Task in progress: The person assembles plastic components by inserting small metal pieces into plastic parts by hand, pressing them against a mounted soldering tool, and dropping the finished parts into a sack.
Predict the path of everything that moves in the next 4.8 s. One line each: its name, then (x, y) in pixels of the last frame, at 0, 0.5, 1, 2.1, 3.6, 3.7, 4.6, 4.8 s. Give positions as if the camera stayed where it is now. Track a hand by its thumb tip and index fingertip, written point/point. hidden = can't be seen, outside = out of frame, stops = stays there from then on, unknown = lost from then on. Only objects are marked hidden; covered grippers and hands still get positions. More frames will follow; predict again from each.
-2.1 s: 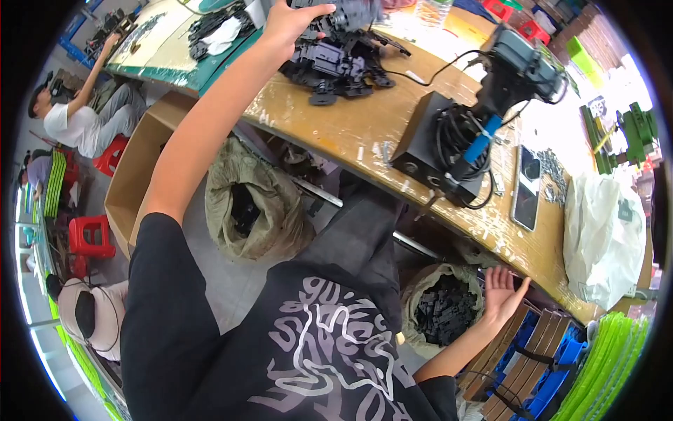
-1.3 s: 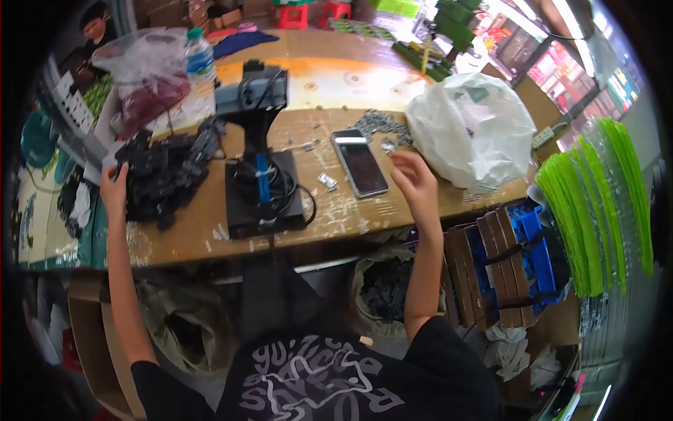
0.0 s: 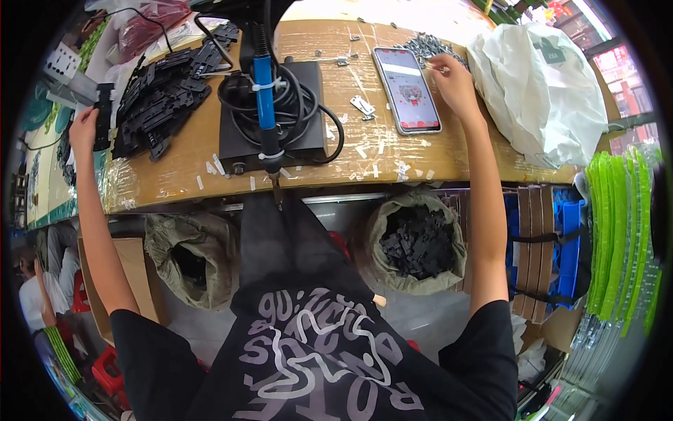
black plastic chassis plate: (103, 116) (68, 182) (170, 244) (279, 260) (269, 281) (272, 284) (285, 264) (291, 264)
small metal clip: hidden hidden hidden (349, 239) (330, 258) (332, 261) hidden hidden
left hand: (94, 109)/(90, 109) (59, 187)/(59, 178) (182, 260)/(177, 213) (269, 255)/(274, 237) (266, 297)/(249, 279) (275, 295)/(256, 274) (283, 243)/(282, 230) (289, 240)/(289, 224)
right hand: (436, 71)/(437, 63) (428, 67)/(430, 63) (449, 69)/(449, 66) (352, 244)/(359, 232) (330, 266)/(343, 255) (332, 268)/(346, 257) (314, 259)/(312, 241) (308, 271)/(305, 254)

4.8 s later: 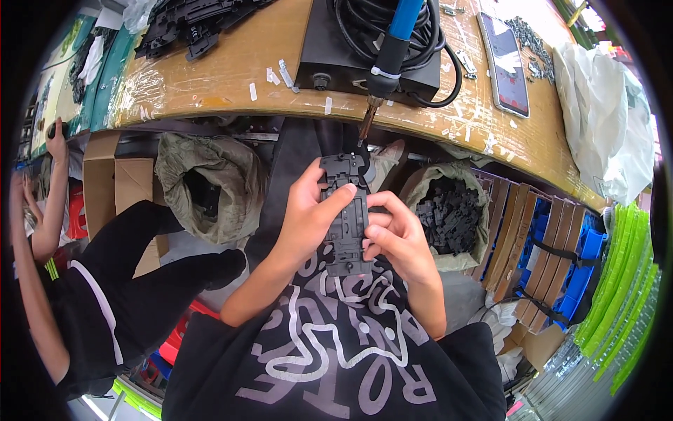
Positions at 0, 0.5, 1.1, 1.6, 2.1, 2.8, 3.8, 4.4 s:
black plastic chassis plate: (346, 215) (349, 210) (347, 208) (347, 203) (346, 202) (347, 201) (361, 193) (454, 206)
left hand: (351, 186)/(352, 167) (355, 181)/(357, 160) (357, 179)/(354, 161) (357, 175)/(354, 157) (356, 173)/(353, 155) (354, 174)/(352, 154) (339, 176)/(326, 155) (165, 64)/(151, 46)

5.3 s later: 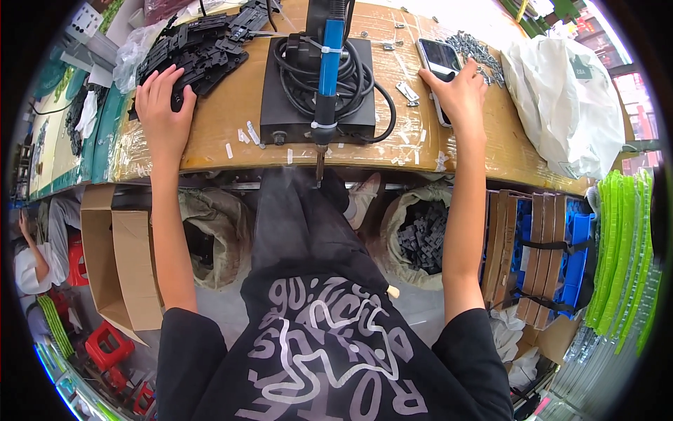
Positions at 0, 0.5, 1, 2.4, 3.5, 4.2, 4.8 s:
black plastic chassis plate: hidden hidden hidden hidden hidden (174, 90) (160, 127)
small metal clip: hidden hidden hidden hidden hidden (478, 77) (463, 113)
right hand: (425, 73)/(468, 62) (424, 71)/(462, 58) (432, 67)/(471, 53) (445, 68)/(465, 54) unknown

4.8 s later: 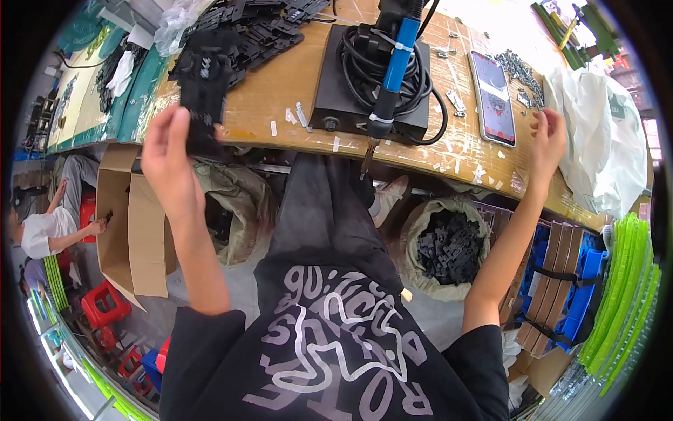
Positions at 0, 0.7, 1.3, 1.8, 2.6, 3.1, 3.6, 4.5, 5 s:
black plastic chassis plate: (204, 93) (379, 246) (372, 249) (370, 253) (371, 257) (369, 256) (369, 255) (340, 253) (344, 228)
small metal clip: (505, 132) (454, 216) (430, 220) (412, 224) (410, 229) (405, 228) (405, 227) hidden hidden
left hand: (176, 115)/(178, 107) (368, 273)/(360, 234) (364, 267)/(361, 233) (362, 266)/(367, 237) (361, 271)/(373, 247) (359, 267)/(371, 244) (359, 266)/(373, 243) (348, 246)/(373, 236) (358, 215)/(355, 193)
right hand: (539, 114)/(540, 109) (457, 218)/(467, 209) (432, 225)/(438, 210) (415, 230)/(439, 199) (413, 232)/(436, 212) (412, 228)/(428, 217) (411, 227)/(425, 221) (378, 232)/(374, 227) (363, 239)/(364, 212)

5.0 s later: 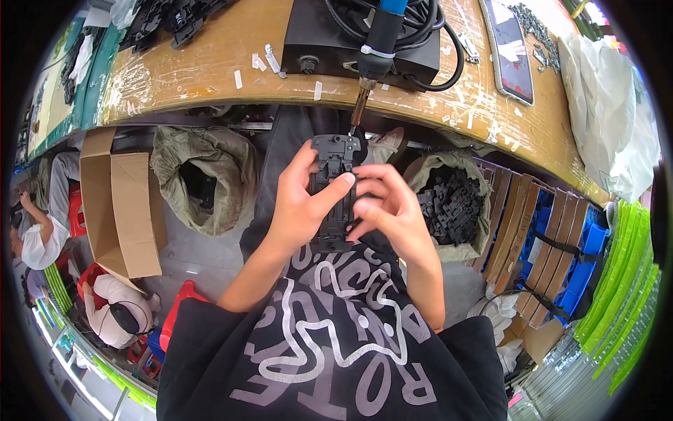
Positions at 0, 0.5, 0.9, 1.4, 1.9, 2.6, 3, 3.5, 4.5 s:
black plastic chassis plate: (333, 194) (335, 193) (336, 194) (332, 190) (338, 187) (339, 191) (339, 192) (356, 181) hidden
left hand: (350, 179)/(345, 151) (351, 175)/(345, 150) (351, 175)/(346, 151) (346, 171)/(338, 154) (352, 168)/(344, 149) (354, 171)/(347, 148) (355, 172)/(347, 148) (352, 173)/(333, 142) (186, 26)/(154, 14)
right hand: (356, 207)/(356, 174) (350, 219)/(356, 182) (349, 230)/(353, 180) (344, 221)/(349, 177) (352, 221)/(357, 173) (354, 221)/(359, 175) (353, 225)/(361, 178) (369, 209)/(378, 171) (503, 58)/(547, 59)

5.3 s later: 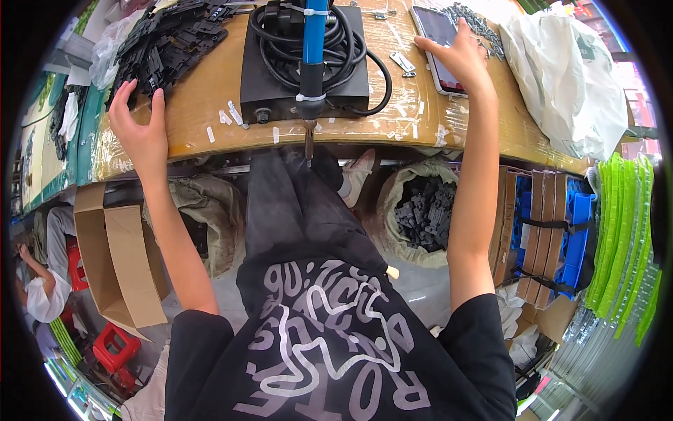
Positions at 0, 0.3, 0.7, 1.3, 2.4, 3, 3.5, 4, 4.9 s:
black plastic chassis plate: hidden hidden hidden hidden (135, 59) (114, 49) (101, 77) (253, 205) (272, 274)
small metal clip: hidden hidden hidden hidden hidden hidden hidden (401, 203) (339, 243)
left hand: (160, 89)/(137, 81) (161, 88)/(137, 81) (158, 89)/(136, 81) (158, 90)/(136, 82) (131, 72)/(129, 58) (82, 58)/(79, 50) (75, 125)/(78, 114) (221, 267)/(258, 185) (333, 270)/(284, 252)
right hand: (420, 45)/(462, 24) (418, 37)/(459, 20) (465, 34)/(488, 29) (416, 40)/(458, 23) (496, 53)/(493, 50) (505, 91)/(506, 84) (503, 106)/(508, 98) (403, 204)/(416, 196) (343, 251)/(365, 218)

